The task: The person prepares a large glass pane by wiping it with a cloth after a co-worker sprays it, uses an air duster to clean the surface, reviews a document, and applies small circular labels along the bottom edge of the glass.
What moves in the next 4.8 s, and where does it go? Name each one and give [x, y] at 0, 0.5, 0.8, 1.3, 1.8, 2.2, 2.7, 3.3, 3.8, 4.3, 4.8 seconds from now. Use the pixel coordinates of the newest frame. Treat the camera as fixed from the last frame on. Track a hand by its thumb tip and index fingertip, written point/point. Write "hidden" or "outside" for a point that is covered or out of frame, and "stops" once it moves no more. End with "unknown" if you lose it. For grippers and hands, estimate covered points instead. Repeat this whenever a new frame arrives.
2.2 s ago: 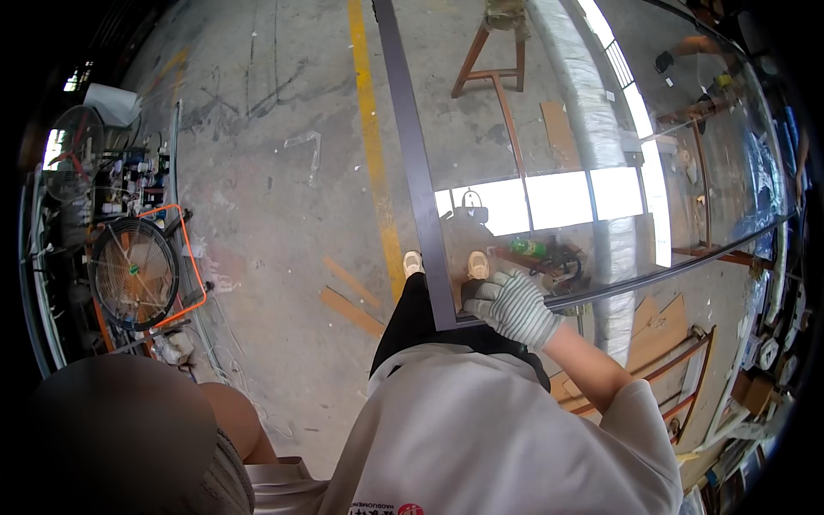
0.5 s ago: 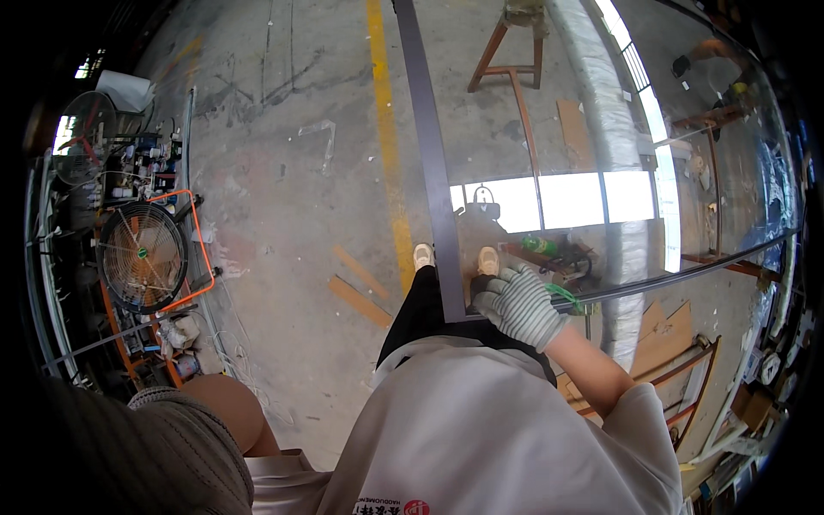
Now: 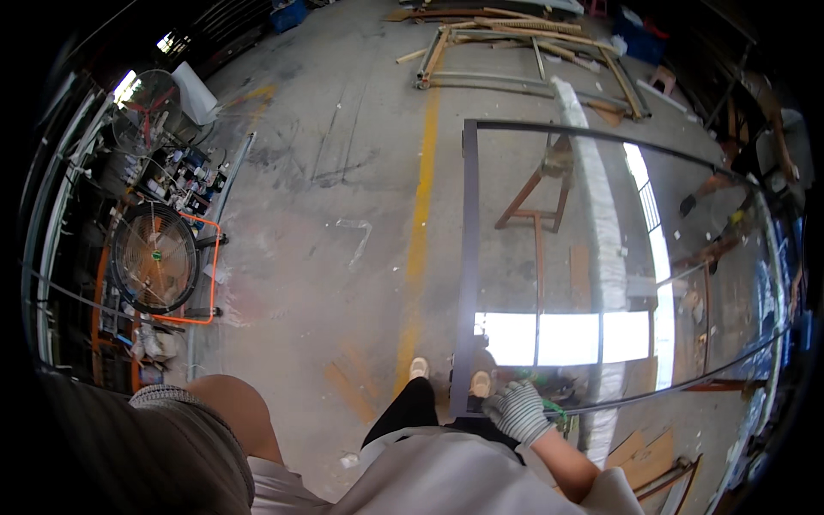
utility knife with green lanyard: [491, 400] [501, 349] [506, 349] [491, 239] [486, 172] [505, 171] [476, 142] hidden hidden [488, 142] [493, 147]
right hand: [488, 410]/[490, 405] [504, 354]/[504, 356] [505, 354]/[502, 355] [489, 242]/[492, 248] [485, 176]/[488, 183] [496, 170]/[502, 177] [465, 140]/[468, 149] [470, 132]/[484, 137] [471, 133]/[481, 140] [479, 143]/[483, 149] [476, 142]/[492, 146]

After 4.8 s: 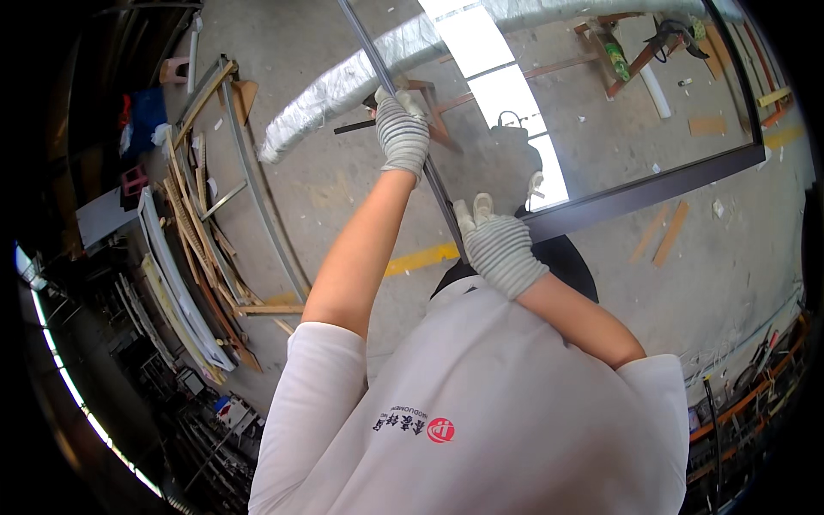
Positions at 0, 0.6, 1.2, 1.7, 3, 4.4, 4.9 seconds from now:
utility knife with green lanyard: [470, 201] [478, 188] [502, 182] [457, 195] hidden [469, 219] [456, 186]
left hand: [401, 91]/[393, 87] [413, 99]/[398, 84] [462, 203]/[452, 199] [404, 254]/[413, 263] [433, 260]/[441, 270] [428, 256]/[436, 263] [419, 231]/[423, 229]
right hand: [474, 231]/[466, 203] [492, 205]/[489, 186] [517, 189]/[520, 185] [478, 203]/[472, 191] [471, 236]/[465, 208] [490, 218]/[477, 214] [478, 190]/[459, 194]

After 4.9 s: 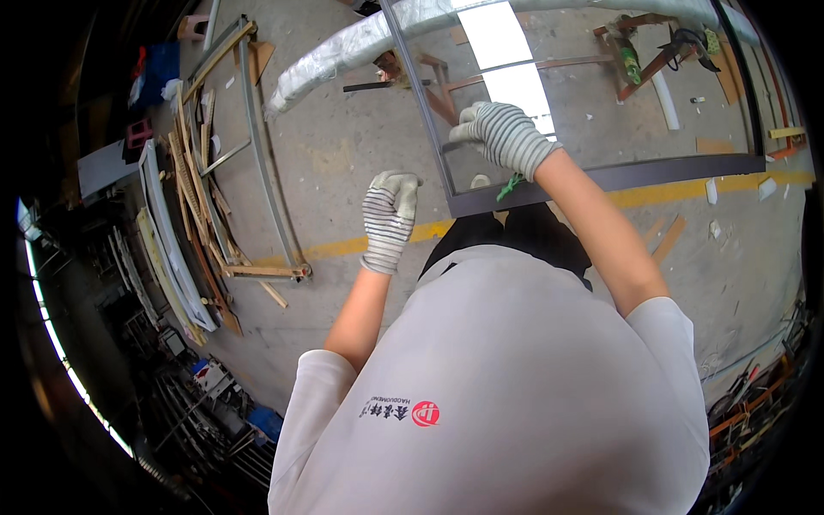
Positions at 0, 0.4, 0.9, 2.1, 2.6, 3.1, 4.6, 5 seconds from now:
utility knife with green lanyard: [453, 145] [457, 162] [491, 138] [466, 170] [509, 142] [567, 214] [506, 175] [460, 138]
left hand: [412, 182]/[416, 182] [413, 168]/[423, 149] [427, 146]/[436, 140] [409, 222]/[422, 218] [447, 162]/[445, 135] [471, 193]/[463, 189] [444, 197]/[440, 186] [447, 212]/[439, 201]
right hand: [474, 151]/[456, 153] [471, 156]/[457, 157] [505, 140]/[499, 131] [482, 173]/[471, 163] [518, 158]/[510, 146] [583, 199]/[565, 214] [518, 187]/[521, 182] [481, 147]/[469, 130]

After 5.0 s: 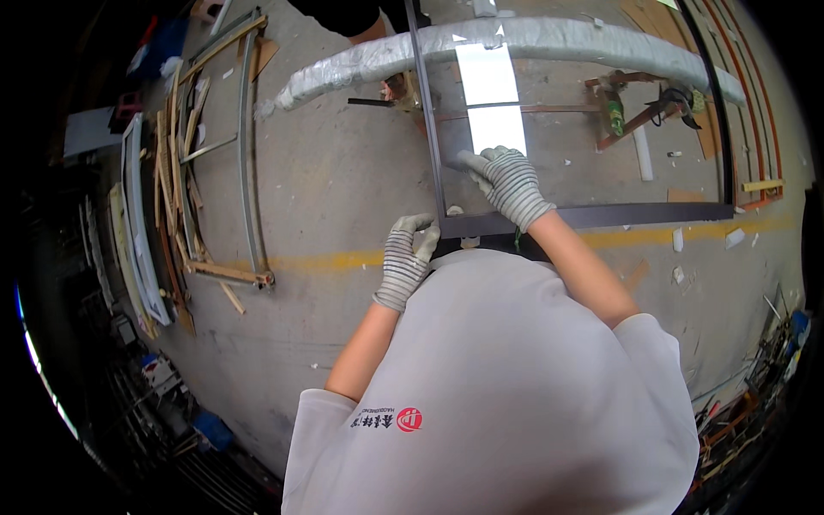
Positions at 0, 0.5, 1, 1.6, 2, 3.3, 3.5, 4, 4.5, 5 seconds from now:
utility knife with green lanyard: [457, 164] [454, 208] [453, 214] [555, 182] [544, 185] [555, 185] [538, 173] [533, 170] [568, 183] [607, 165]
left hand: [435, 231]/[429, 220] [417, 240]/[413, 234] [426, 233]/[420, 225] [496, 196]/[499, 195] [469, 237]/[460, 220] [432, 234]/[433, 231] [423, 242]/[425, 239] [413, 238]/[413, 226] [480, 220]/[470, 188] [501, 195]/[508, 208]
right hand: [475, 174]/[466, 158] [471, 204]/[459, 195] [467, 215]/[459, 210] [565, 169]/[552, 186] [560, 172]/[548, 187] [555, 174]/[559, 180] [547, 172]/[553, 179] [523, 173]/[546, 179] [568, 189]/[575, 190] [613, 173]/[614, 175]

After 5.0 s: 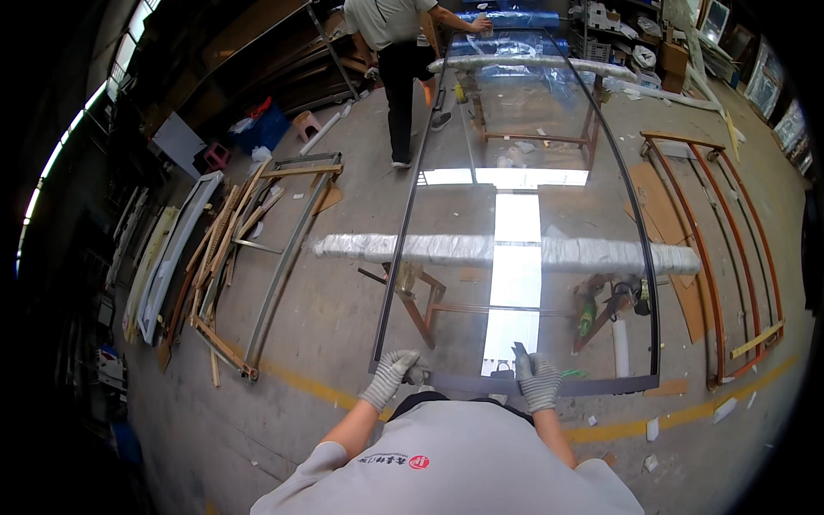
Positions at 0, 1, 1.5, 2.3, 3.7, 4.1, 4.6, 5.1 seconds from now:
large dark-framed glass pane: [515, 187] [515, 187] [508, 173] [511, 174] [360, 121] [317, 126] [350, 130] [475, 171]
utility knife with green lanyard: [520, 351] [547, 342] [680, 365] [655, 401] [545, 253] hidden hidden hidden
left hand: [417, 356]/[423, 368] [396, 342]/[394, 343] [361, 361]/[384, 361] [352, 359]/[364, 356] [248, 297]/[231, 274] [185, 280]/[193, 272] [177, 269]/[191, 271] [334, 337]/[361, 345]
right hand: [522, 358]/[528, 361] [552, 349]/[562, 337] [680, 363]/[687, 354] [663, 379]/[649, 383] [509, 234]/[505, 248] [398, 315]/[380, 326] [430, 331]/[411, 336] [606, 361]/[584, 375]

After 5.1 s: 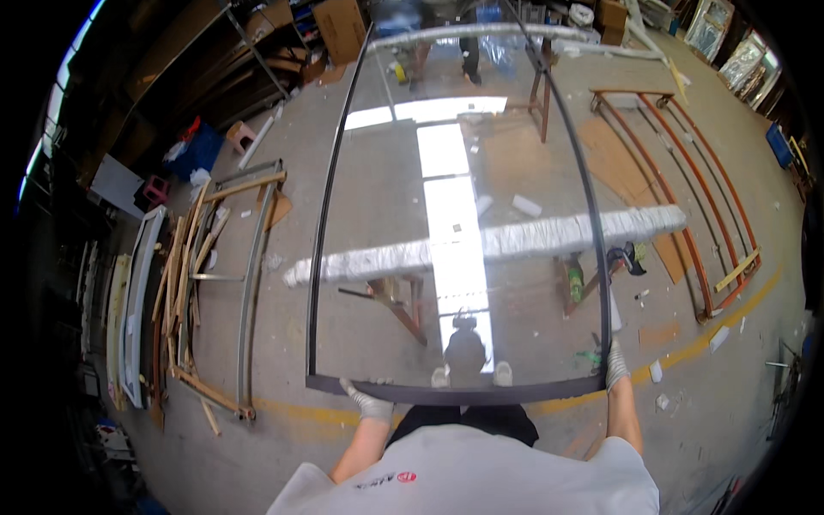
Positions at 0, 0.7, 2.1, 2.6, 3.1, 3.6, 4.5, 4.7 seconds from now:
large dark-framed glass pane: [451, 161] [478, 204] [537, 129] stops
utility knife with green lanyard: hidden [671, 271] [271, 318] [275, 203] [339, 147] [389, 74] hidden hidden
left hand: [338, 376]/[367, 375] [391, 381]/[407, 387] [115, 308]/[101, 283] [139, 161]/[131, 145] [192, 70]/[189, 57] [257, 22]/[255, 16] [281, 54]/[280, 56] [288, 46]/[288, 46]
right hand: [617, 330]/[598, 347] [665, 292]/[662, 282] [275, 319]/[277, 321] [275, 206]/[280, 209] [338, 153]/[341, 156] [386, 76]/[387, 77] [393, 81]/[392, 84] [380, 80]/[379, 82]

